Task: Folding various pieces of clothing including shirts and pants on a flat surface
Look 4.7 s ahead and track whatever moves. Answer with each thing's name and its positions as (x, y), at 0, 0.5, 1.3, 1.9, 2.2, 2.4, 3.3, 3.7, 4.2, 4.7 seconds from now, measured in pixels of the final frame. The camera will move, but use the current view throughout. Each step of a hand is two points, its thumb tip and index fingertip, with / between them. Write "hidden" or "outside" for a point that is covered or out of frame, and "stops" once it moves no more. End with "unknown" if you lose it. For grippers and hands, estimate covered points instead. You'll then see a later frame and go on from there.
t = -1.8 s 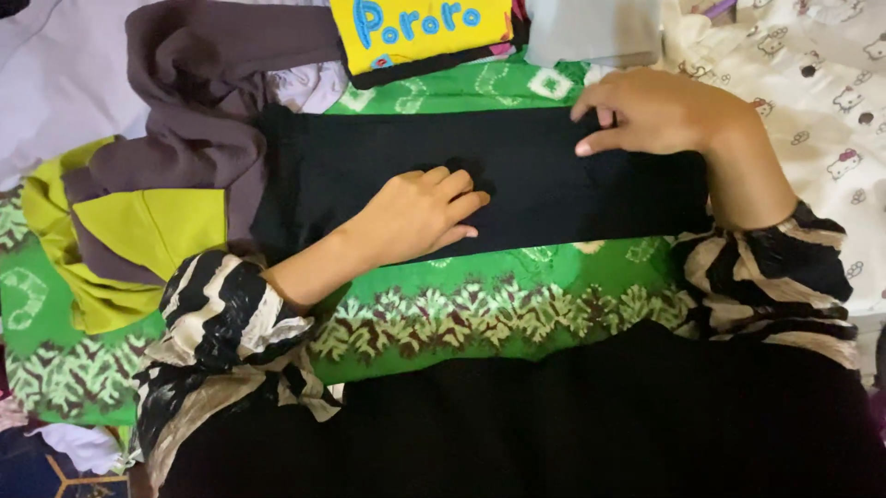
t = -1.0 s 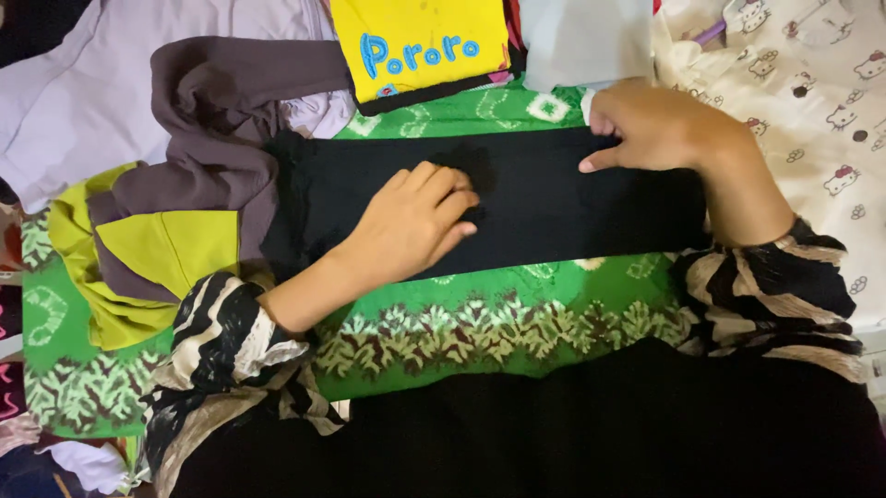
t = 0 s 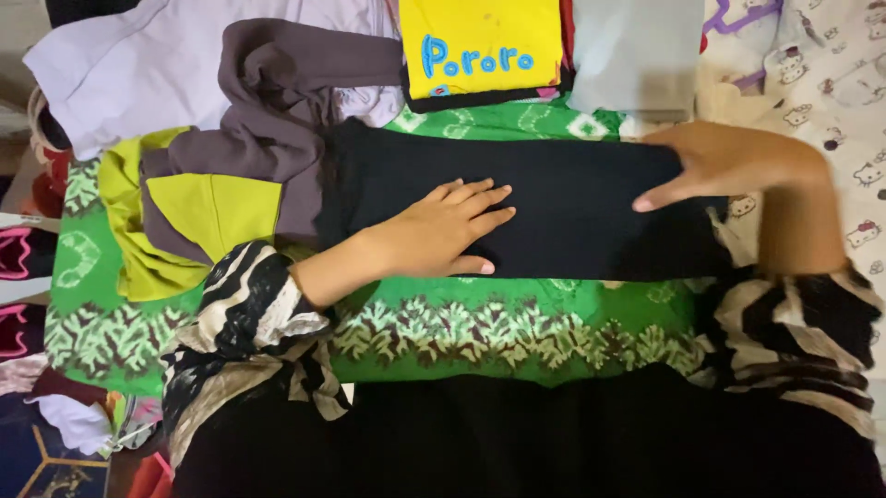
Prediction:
black garment: (533, 208) (547, 206) (503, 199) (510, 209) (510, 209) (515, 206) (592, 105) outside outside outside
left hand: (490, 272)/(512, 209) (503, 233)/(520, 183) (455, 165)/(446, 156) (491, 252)/(493, 171) (493, 253)/(494, 172) (495, 252)/(496, 172) (539, 104)/(550, 108) outside outside (674, 99)/outside
right hand: (633, 210)/(634, 170) (588, 168)/(610, 119) (548, 175)/(540, 156) (527, 234)/(513, 186) (571, 192)/(620, 168) (565, 198)/(612, 159) (715, 147)/(739, 128) outside outside outside

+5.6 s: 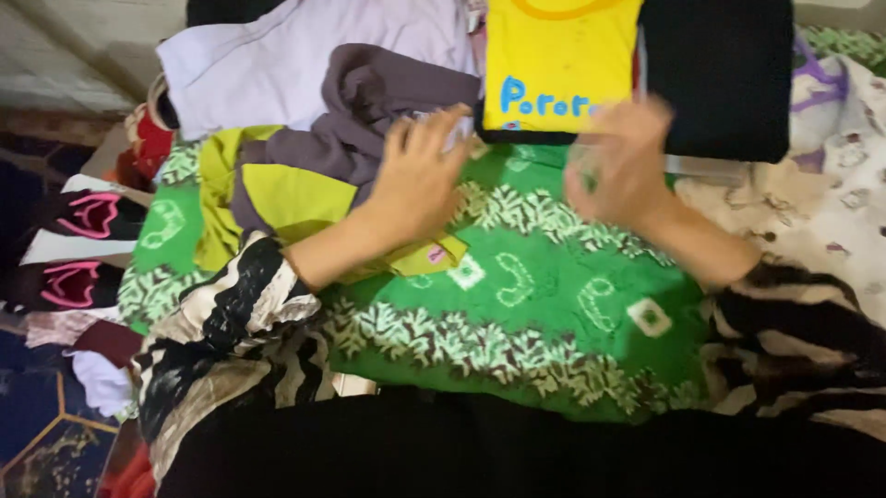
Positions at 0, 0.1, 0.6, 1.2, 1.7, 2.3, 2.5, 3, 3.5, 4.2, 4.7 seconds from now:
lime green garment: (288, 201) (288, 201) (288, 221) (338, 208) (628, 165) (577, 201) (543, 208) (678, 181) (631, 202) (624, 211) (616, 216)
dark purple-gray garment: (353, 125) (353, 125) (353, 125) (353, 125) (353, 125) (353, 125) (406, 137) (371, 160) (367, 158) (381, 170) (367, 125)
left hand: (459, 200)/(471, 133) (429, 182)/(430, 114) (306, 192)/(279, 157) (510, 205)/(515, 181) (491, 186)/(470, 181) (521, 227)/(509, 213) (458, 228)/(447, 157) (303, 113)/(299, 114) (467, 227)/(479, 212) (374, 165)/(333, 155) (599, 177)/(591, 160)
right hand: (581, 157)/(602, 118) (538, 198)/(542, 184) (459, 267)/(445, 260) (488, 238)/(488, 217) (788, 92)/(778, 97) (544, 249)/(539, 210) (597, 212)/(582, 199) (878, 91)/(846, 112) (727, 124)/(733, 139) (684, 144)/(697, 148) (662, 157)/(669, 155)

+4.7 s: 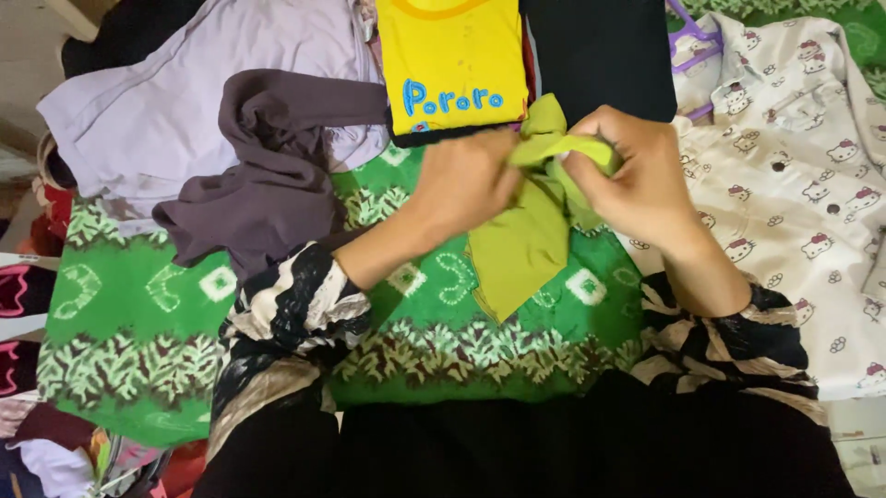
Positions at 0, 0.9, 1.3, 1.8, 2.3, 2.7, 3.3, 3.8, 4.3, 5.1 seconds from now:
lime green garment: (533, 214) (504, 149) (503, 191) (595, 270) (517, 205) (519, 215) (525, 239) (531, 238) (491, 232) (476, 168)
left hand: (518, 174)/(508, 158) (337, 70)/(339, 77) (531, 231)/(540, 223) (430, 233)/(440, 230) (333, 132)/(340, 133) (456, 123)/(437, 138) (493, 156)/(499, 153) (500, 180)/(497, 163) (380, 187)/(387, 174) (293, 83)/(309, 72)
right hand: (566, 149)/(572, 145) (666, 158)/(664, 138) (516, 248)/(530, 226) (714, 248)/(691, 238) (663, 107)/(676, 97) (567, 167)/(550, 172) (521, 182)/(519, 177) (524, 179)/(531, 180) (536, 227)/(552, 208) (616, 112)/(639, 121)

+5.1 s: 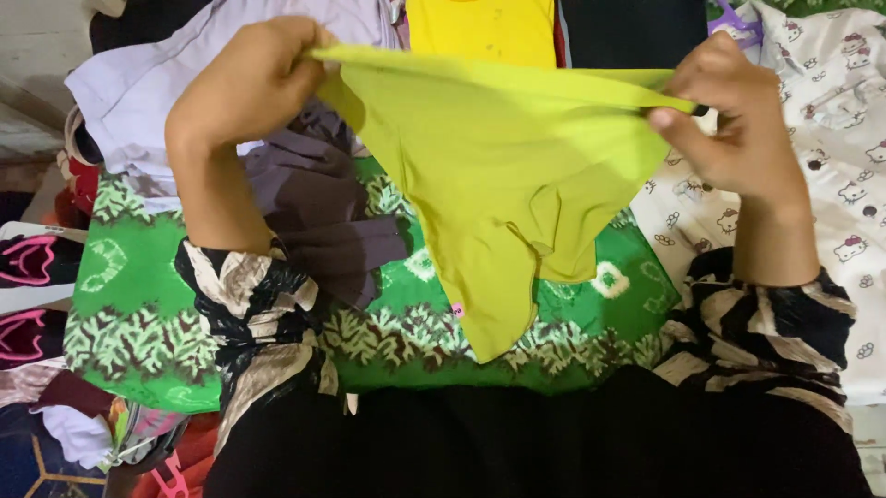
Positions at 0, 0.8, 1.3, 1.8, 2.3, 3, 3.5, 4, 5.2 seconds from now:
lime green garment: (498, 166) (540, 65) (500, 240) (502, 225) (492, 204) (494, 208) (504, 198) (511, 260) (510, 231)
left hand: (315, 74)/(331, 63) (377, 42)/(361, 19) (374, 334)/(381, 307) (390, 210)/(400, 199) (377, 162)/(365, 156) (468, 309)/(479, 257) (412, 247)/(413, 229) (407, 194)/(412, 182) (408, 253)/(381, 206)
right hand: (647, 112)/(670, 122) (741, 20)/(742, 2) (695, 297)/(677, 293) (621, 184)/(619, 182) (589, 153)/(589, 130) (588, 285)/(581, 262) (621, 226)/(627, 213) (640, 205)/(636, 203) (614, 203)/(625, 170)

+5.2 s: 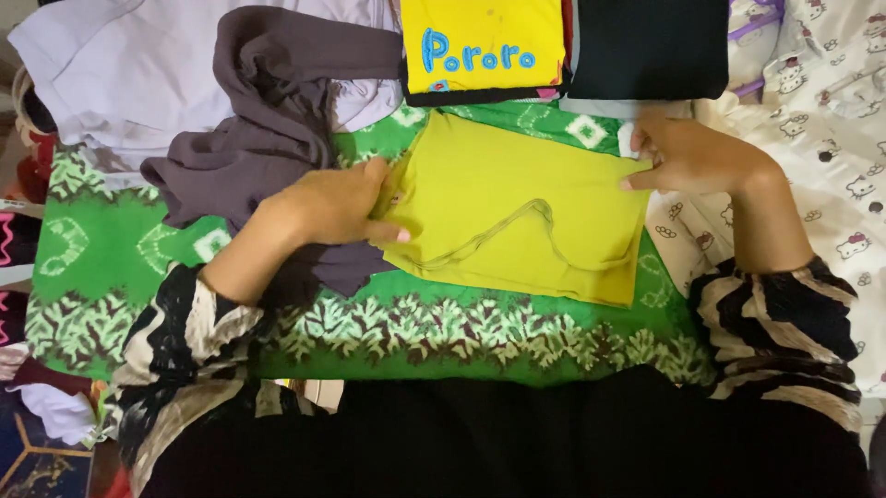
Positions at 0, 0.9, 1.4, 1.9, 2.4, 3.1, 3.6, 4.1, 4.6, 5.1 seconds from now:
lime green garment: (515, 214) (513, 210) (518, 212) (518, 213) (520, 216) (474, 218) (455, 217) (466, 213) (472, 172) outside
left hand: (406, 237)/(378, 184) (361, 229)/(382, 192) (391, 240)/(397, 231) (421, 201)/(421, 180) (448, 185)/(447, 129) (459, 204)/(457, 180) (410, 210)/(396, 163) (457, 259)/(459, 226) (415, 141)/(510, 167) outside
right hand: (627, 187)/(641, 151) (623, 179)/(639, 153) (623, 189)/(633, 191) (621, 195)/(629, 184) (630, 190)/(622, 180) (466, 136)/(454, 114) (483, 164)/(487, 130) (473, 171)/(491, 128) (500, 184)/(495, 164) (716, 102)/(673, 71)

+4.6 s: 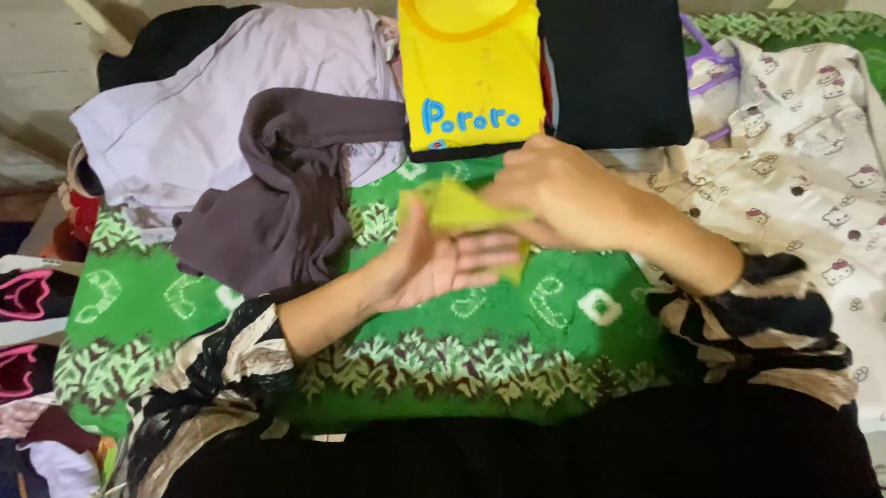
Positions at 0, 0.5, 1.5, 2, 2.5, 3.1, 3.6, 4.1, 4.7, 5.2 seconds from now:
lime green garment: (464, 214) (636, 70) (651, 43) (641, 25) (631, 52) stops
dark purple-gray garment: (277, 194) (277, 194) (277, 194) (277, 194) (277, 194) (277, 194) (298, 231) (420, 331) (474, 264) (502, 241)
left hand: (413, 189)/(497, 209) (640, 9)/(652, 27) outside outside unknown
right hand: (488, 223)/(484, 206) (664, 152)/(625, 129) (622, 145)/(626, 125) (640, 107)/(646, 94) (631, 114)/(641, 72) (619, 129)/(634, 79) (553, 173)/(564, 140) (498, 265)/(491, 179) (546, 221)/(536, 179) (617, 229)/(604, 212)

